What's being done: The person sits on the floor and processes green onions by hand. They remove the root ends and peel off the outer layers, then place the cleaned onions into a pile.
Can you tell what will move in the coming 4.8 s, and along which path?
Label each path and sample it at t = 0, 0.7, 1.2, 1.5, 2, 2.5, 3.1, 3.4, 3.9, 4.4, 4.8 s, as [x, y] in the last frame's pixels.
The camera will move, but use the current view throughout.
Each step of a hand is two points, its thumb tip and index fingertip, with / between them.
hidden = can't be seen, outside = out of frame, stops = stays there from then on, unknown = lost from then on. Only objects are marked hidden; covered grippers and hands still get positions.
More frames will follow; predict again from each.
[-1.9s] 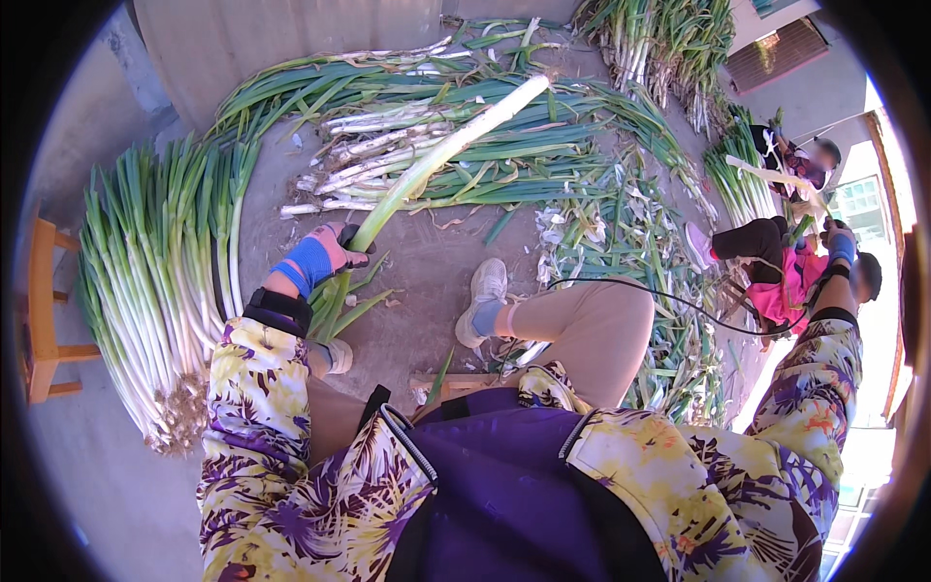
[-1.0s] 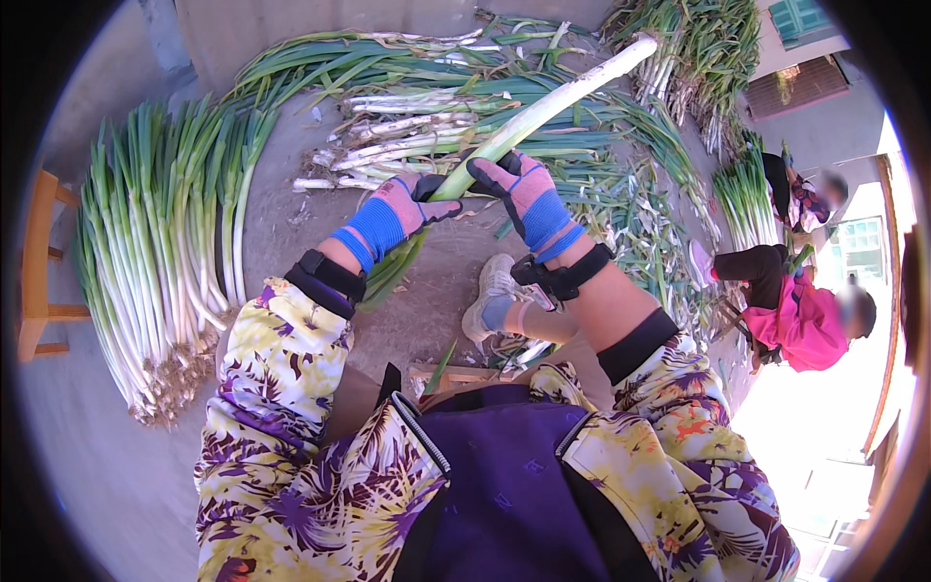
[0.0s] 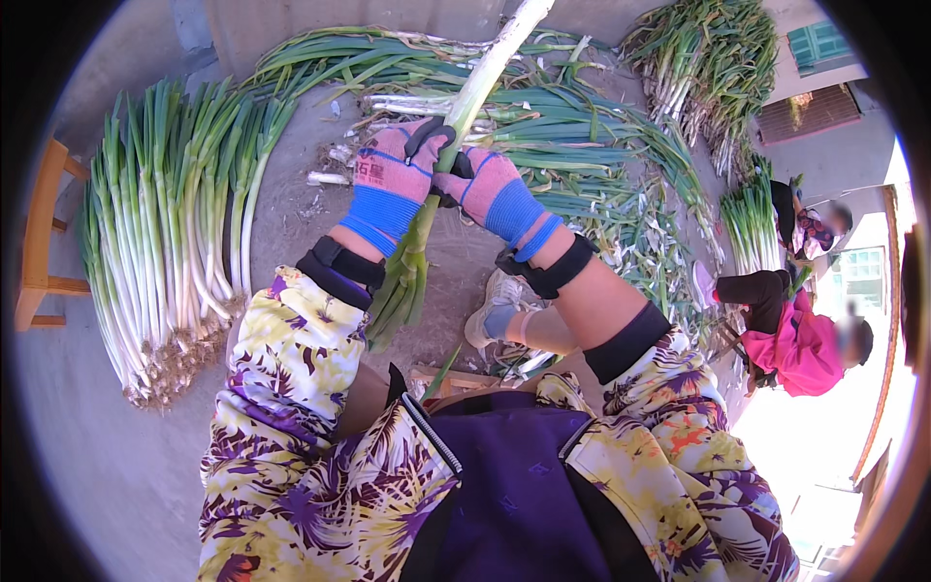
long green onion: [442, 164] [441, 208] [431, 249] [468, 260] [495, 224] [454, 211] [440, 205] [444, 203] [453, 186] [453, 187] [445, 181]
pale strip of onion skin: hidden [423, 89] [264, 105] [235, 86] hidden hidden hidden hidden hidden hidden hidden
left hand: [446, 138]/[437, 122] [386, 103]/[387, 108] [222, 100]/[234, 97] [201, 110]/[217, 97] [460, 163]/[438, 148] [454, 148]/[460, 151] [438, 134]/[439, 136] [433, 122]/[435, 127] [448, 182]/[433, 175] [436, 164]/[425, 164] [444, 159]/[431, 152]
right hand: [428, 180]/[450, 180] [434, 209]/[441, 201] [442, 265]/[441, 257] [474, 280]/[465, 271] [488, 213]/[482, 216] [453, 208]/[458, 205] [449, 213]/[462, 203] [429, 242]/[446, 220] [438, 220]/[441, 207] [438, 211]/[442, 199] [433, 206]/[427, 203]

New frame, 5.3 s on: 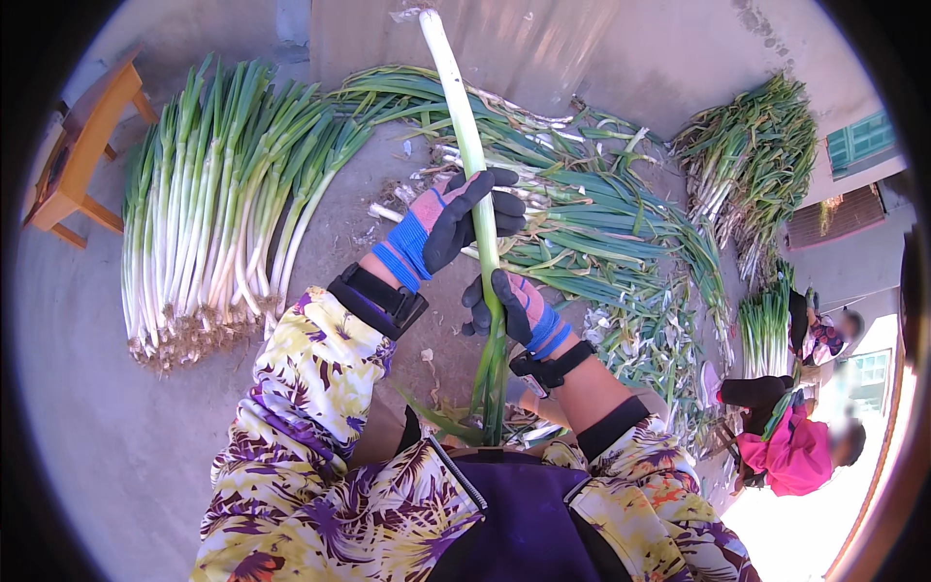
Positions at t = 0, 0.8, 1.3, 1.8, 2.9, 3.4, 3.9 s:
long green onion: [490, 269] [500, 306] [471, 282] [471, 290] [481, 301] [474, 292] [471, 289]
left hand: [484, 174]/[511, 180] [519, 200]/[542, 247] [481, 167]/[510, 225] [490, 174]/[513, 233] [517, 192]/[534, 251] [503, 182]/[520, 239] [502, 182]/[519, 236]
right hand: [496, 271]/[473, 294] [544, 30]/[534, 49] [490, 85]/[482, 100] [525, 65]/[529, 81] [594, 32]/[576, 37] [592, 127]/[578, 145] [614, 98]/[613, 99]

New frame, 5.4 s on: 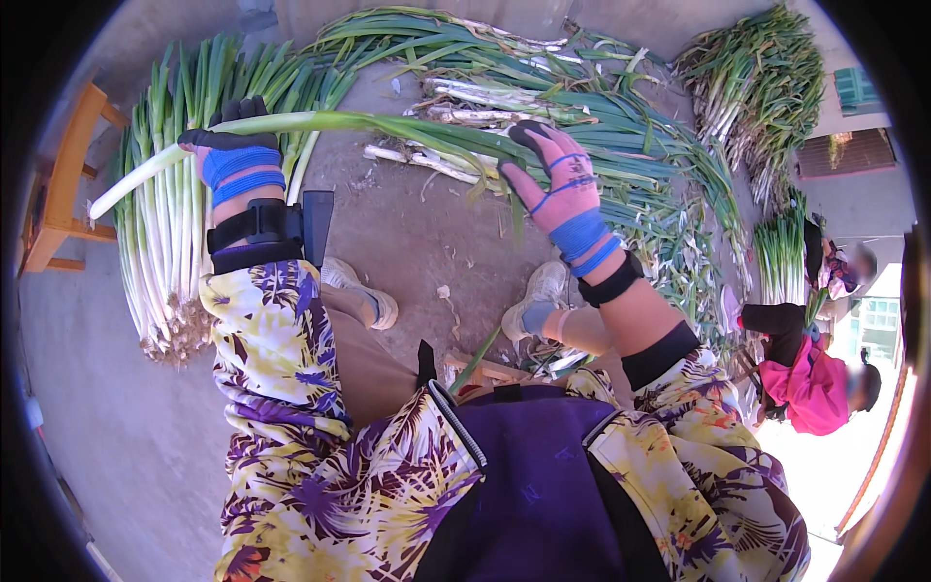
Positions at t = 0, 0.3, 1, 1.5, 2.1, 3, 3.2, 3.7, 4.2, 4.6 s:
long green onion: [291, 122] [295, 116] [372, 95] [372, 100] [375, 106] [303, 109] [313, 99] [342, 92] [357, 100] [315, 105]
wilted onion leaf tip: hidden hidden [508, 247] [508, 247] [508, 247] [562, 205] [567, 228] [548, 272] [578, 311] [589, 283]
left hand: [193, 127]/[239, 95] [199, 121]/[243, 96] [373, 46]/[391, 63] [368, 48]/[385, 70] [371, 54]/[381, 78] [284, 71]/[299, 88] [300, 57]/[309, 79] [333, 42]/[342, 64] [346, 49]/[347, 71] [298, 64]/[309, 80]
right hand: [527, 170]/[547, 133] [423, 151]/[438, 115] [453, 135]/[457, 120] [472, 132]/[478, 129] [473, 147]/[474, 141] [738, 292]/[752, 291] [717, 243]/[718, 237] [529, 219]/[536, 215] [553, 252]/[552, 226] [660, 230]/[653, 222]

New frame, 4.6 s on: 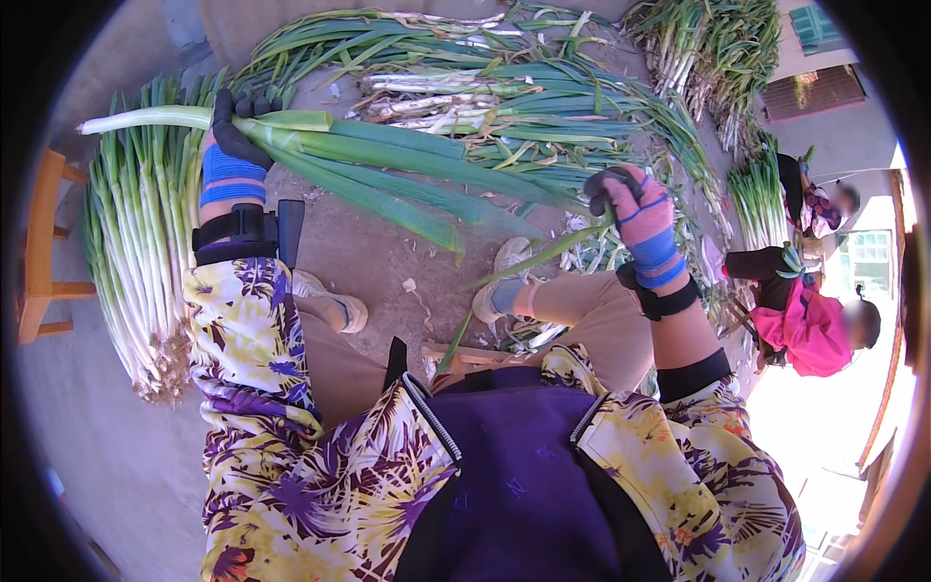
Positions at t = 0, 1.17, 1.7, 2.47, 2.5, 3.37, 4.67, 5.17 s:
long green onion: [247, 125] [235, 129] [237, 124] [264, 125] [263, 127] [219, 143] [242, 126] [218, 136]
left hand: [225, 90]/[237, 103] [208, 103]/[225, 110] [213, 93]/[232, 103] [236, 100]/[257, 107] [236, 101]/[256, 109] [190, 125]/[208, 130] [233, 86]/[239, 101] [193, 105]/[207, 114]
right hand: [610, 180]/[602, 174] [476, 194]/[472, 170] [417, 217]/[417, 233] [456, 213]/[452, 222] [462, 209]/[455, 218] [660, 207]/[666, 197] [456, 232]/[454, 238] [588, 200]/[580, 194]

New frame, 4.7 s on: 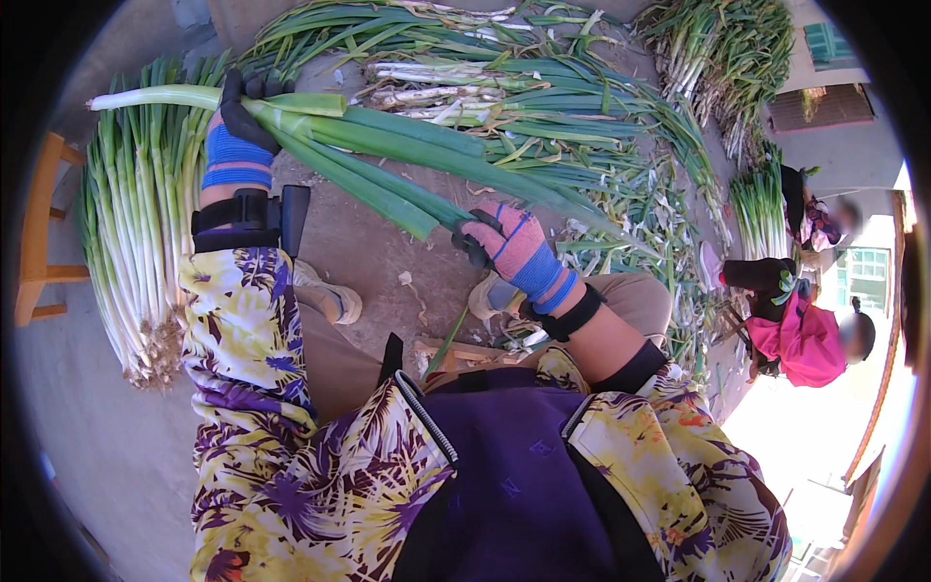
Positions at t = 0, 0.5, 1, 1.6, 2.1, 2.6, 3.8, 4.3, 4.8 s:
long green onion: [250, 108] [224, 118] [203, 111] [217, 101] [231, 102] [254, 99] stops
left hand: [242, 67]/[247, 82] [199, 85]/[214, 95] [185, 77]/[192, 95] [185, 71]/[195, 94] [208, 68]/[214, 87] [234, 60]/[244, 80] [221, 77]/[229, 92] [228, 71]/[237, 91] [231, 62]/[242, 79]
right hand: [466, 226]/[463, 232] [598, 201]/[590, 195] [692, 206]/[697, 204] [499, 193]/[502, 179] [522, 193]/[521, 174] [561, 164]/[545, 161] [602, 168]/[611, 157] [557, 174]/[570, 154] [488, 200]/[512, 180]

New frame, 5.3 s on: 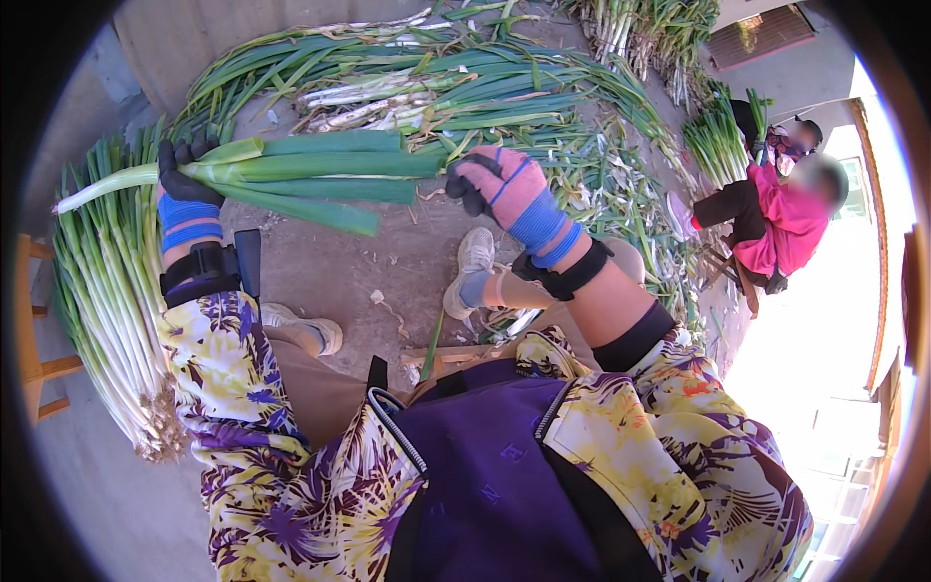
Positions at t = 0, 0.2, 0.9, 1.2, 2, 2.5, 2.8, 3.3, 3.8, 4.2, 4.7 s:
long green onion: [189, 170] [164, 190] [265, 136] [329, 128] [558, 75] outside outside outside outside outside outside
left hand: [165, 140]/[177, 155] [140, 173]/[155, 177] [225, 123]/[279, 100] [334, 115]/[359, 119] [381, 168]/[375, 152] [363, 131]/[387, 162] [351, 124]/[376, 151] [349, 126]/[371, 148] [357, 132]/[375, 160] [353, 132]/[377, 158] [352, 131]/[385, 152]
right hand: [462, 165]/[457, 172] [588, 125]/[574, 127] [396, 176]/[393, 146] [421, 91]/[403, 87] [638, 42]/[624, 32] outside [434, 65]/[422, 98] [400, 78]/[389, 92] [383, 82]/[384, 89] [384, 83]/[376, 88] [398, 81]/[380, 80]

